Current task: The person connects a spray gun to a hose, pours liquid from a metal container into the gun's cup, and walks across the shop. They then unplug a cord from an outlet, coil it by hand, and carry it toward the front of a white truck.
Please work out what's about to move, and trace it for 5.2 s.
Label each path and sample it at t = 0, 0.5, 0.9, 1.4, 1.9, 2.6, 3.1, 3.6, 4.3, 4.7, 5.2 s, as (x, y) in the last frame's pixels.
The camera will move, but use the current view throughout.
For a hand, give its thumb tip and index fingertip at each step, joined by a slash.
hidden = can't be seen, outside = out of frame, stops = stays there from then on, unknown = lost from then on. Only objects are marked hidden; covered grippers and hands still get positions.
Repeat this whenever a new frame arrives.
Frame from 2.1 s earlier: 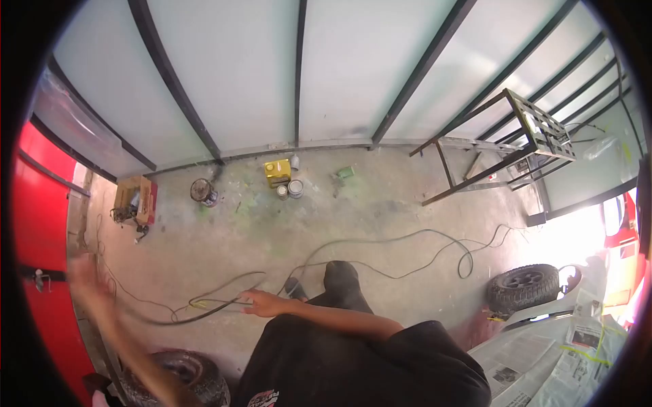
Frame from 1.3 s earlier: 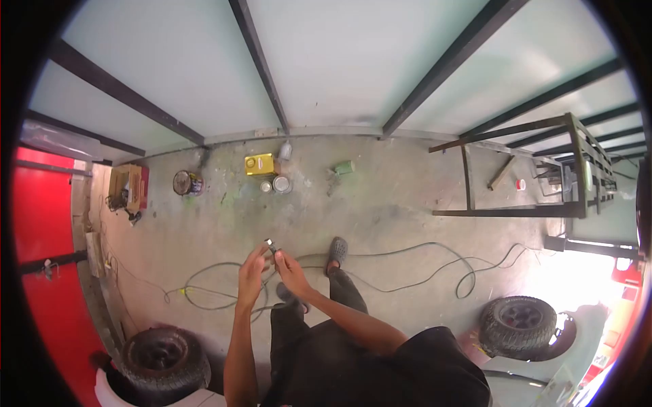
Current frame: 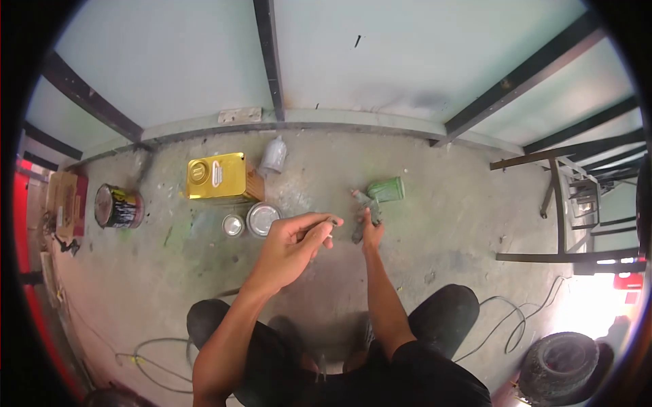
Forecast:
green spray gun: (373, 199) (465, 124) (461, 149) (477, 159) (471, 156) (470, 155) (466, 154) (464, 152) (461, 156) (458, 153) (454, 152)
dark green air hose: (232, 292) (341, 257) (378, 267) (388, 274) (383, 286) (383, 295) (379, 292) (380, 287) (375, 301) stops
green spray cup lid: (400, 188) (505, 114) (497, 136) (505, 150) (498, 148) (498, 145) (495, 144) (495, 141) (492, 139) (490, 137) (487, 134)
left hand: (329, 228)/(337, 226) (389, 217)/(394, 223) (404, 246)/(403, 248) (407, 251)/(408, 252) (410, 246)/(411, 251) (411, 244)/(414, 249) (409, 241)/(411, 247) (409, 243)/(413, 242) (410, 248)/(413, 251) (407, 247)/(412, 249) (404, 249)/(410, 244)
right hand: (367, 209)/(366, 214) (458, 140)/(444, 143) (462, 164)/(439, 157) (483, 170)/(457, 162) (475, 167)/(449, 161) (475, 163)/(443, 161) (471, 161)/(438, 162) (468, 163)/(433, 164) (465, 167)/(435, 167) (460, 165)/(429, 167) (455, 166)/(426, 169)

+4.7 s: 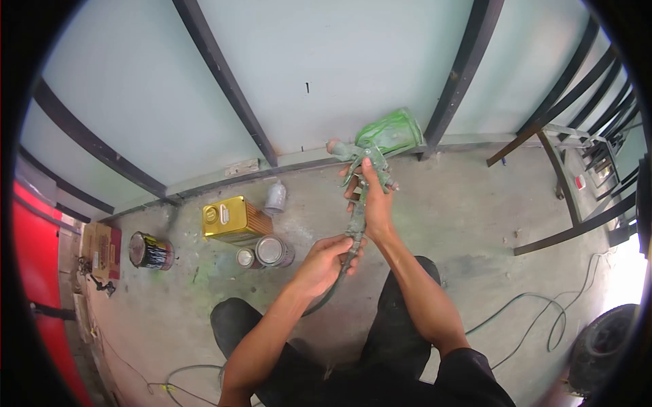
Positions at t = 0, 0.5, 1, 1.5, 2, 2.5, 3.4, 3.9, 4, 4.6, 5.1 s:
green spray gun: (374, 151) (370, 150) (369, 154) (362, 156) (367, 155) (369, 155) (362, 157) (362, 157) (377, 154) (352, 240) (334, 287)
dark green air hose: (329, 294) (329, 293) (335, 292) (338, 286) (334, 286) (332, 287) (341, 279) (362, 246) (322, 287) (336, 327) (325, 331)
green spray cup lid: (415, 127) (411, 125) (411, 126) (408, 124) (412, 125) (411, 125) (411, 123) (412, 118) (428, 117) (356, 211) (326, 269)
left hand: (351, 241)/(362, 244) (352, 244)/(361, 241) (352, 245)/(363, 242) (356, 248)/(363, 242) (355, 247)/(364, 243) (354, 248)/(358, 245) (353, 246)/(360, 245) (346, 251)/(339, 236) (300, 244)/(290, 222) (266, 260)/(265, 247) (324, 276)/(317, 257)
right hand: (368, 159)/(350, 170) (364, 161)/(348, 172) (363, 164)/(348, 174) (357, 166)/(344, 178) (357, 167)/(344, 177) (360, 166)/(347, 176) (353, 168)/(343, 179) (344, 175)/(345, 180) (357, 172)/(359, 174) (354, 266)/(356, 257) (338, 301)/(340, 292)

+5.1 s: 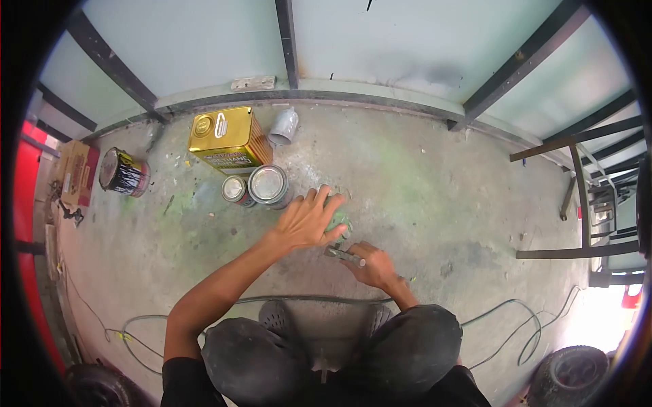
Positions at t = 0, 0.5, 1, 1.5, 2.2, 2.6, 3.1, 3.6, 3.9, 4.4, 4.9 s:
green spray gun: (343, 244) (349, 221) (382, 236) (389, 241) (375, 238) (379, 240) (374, 250) (355, 262) (354, 264) (364, 262) (399, 225)
green spray cup lid: (337, 220) (277, 180) (267, 182) stops
gold paint thinner can: (228, 141) (228, 141) (228, 141) (229, 139) (234, 125) (197, 123) (317, 270) (307, 286) (304, 286) (310, 284) (246, 260)
left hand: (342, 226)/(337, 199) (287, 180)/(271, 164) (211, 174)/(192, 164) (212, 159)/(213, 130) (225, 126)/(203, 101) (178, 133)/(160, 71) (308, 298)/(315, 204) (319, 308)/(316, 220) (319, 309)/(313, 225) (318, 309)/(318, 229) (232, 301)/(197, 202)
right hand: (346, 263)/(350, 251) (356, 252)/(360, 245) (376, 263)/(381, 258) (381, 266)/(386, 261) (375, 268)/(382, 263) (383, 274)/(389, 266) (385, 283)/(390, 273) (377, 291)/(375, 279) (377, 292)/(376, 281) (381, 289)/(382, 278) (394, 255)/(410, 245)

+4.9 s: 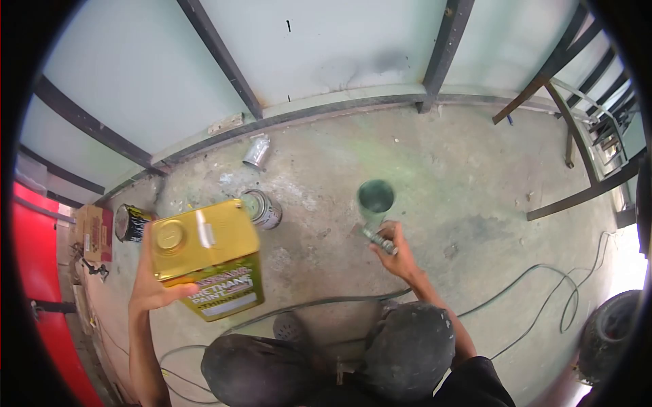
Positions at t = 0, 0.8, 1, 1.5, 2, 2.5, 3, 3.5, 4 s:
green spray gun: (374, 216) (396, 183) (388, 183) (386, 182) (391, 179) (391, 179) (391, 179) hidden hidden
gold paint thinner can: (210, 260) (167, 223) (173, 223) (174, 230) (171, 232) (171, 232) hidden hidden hidden
left hand: (195, 289)/(169, 222) (158, 221)/(141, 228) (163, 223)/(149, 231) (178, 242)/(158, 246) (196, 364)/(200, 366) unknown
right hand: (373, 246)/(386, 232) (384, 202)/(395, 208) (379, 200)/(390, 205) (374, 199)/(387, 201) (420, 286)/(426, 287) unknown

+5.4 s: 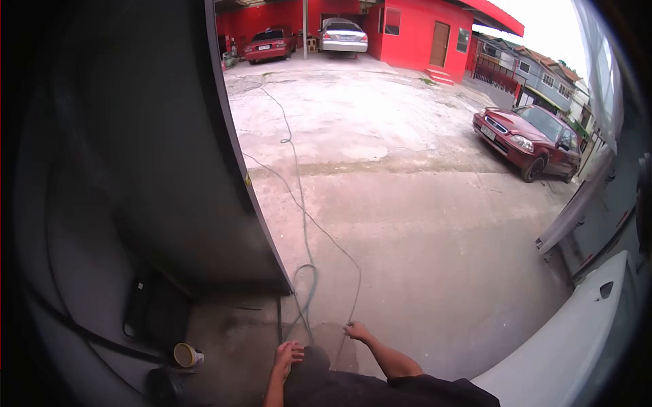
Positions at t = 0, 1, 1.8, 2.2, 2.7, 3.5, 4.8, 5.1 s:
left hand: (292, 343)/(297, 345) (305, 182)/(303, 187) (292, 102)/(293, 104) (273, 116)/(274, 119) (254, 96)/(255, 98) unknown
right hand: (343, 327)/(346, 328) (367, 172)/(365, 175) (322, 122)/(322, 125) (304, 96)/(303, 98) (278, 94)/(278, 96) unknown

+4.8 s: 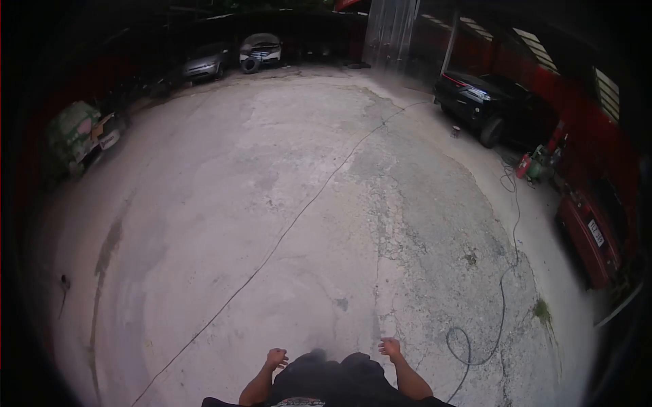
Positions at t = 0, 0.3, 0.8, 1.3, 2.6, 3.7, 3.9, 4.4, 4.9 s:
left hand: (285, 353)/(286, 355) (297, 345)/(298, 346) outside outside unknown
right hand: (383, 340)/(381, 340) (350, 345)/(350, 347) (348, 359)/(349, 360) outside (119, 406)/(122, 406) unknown

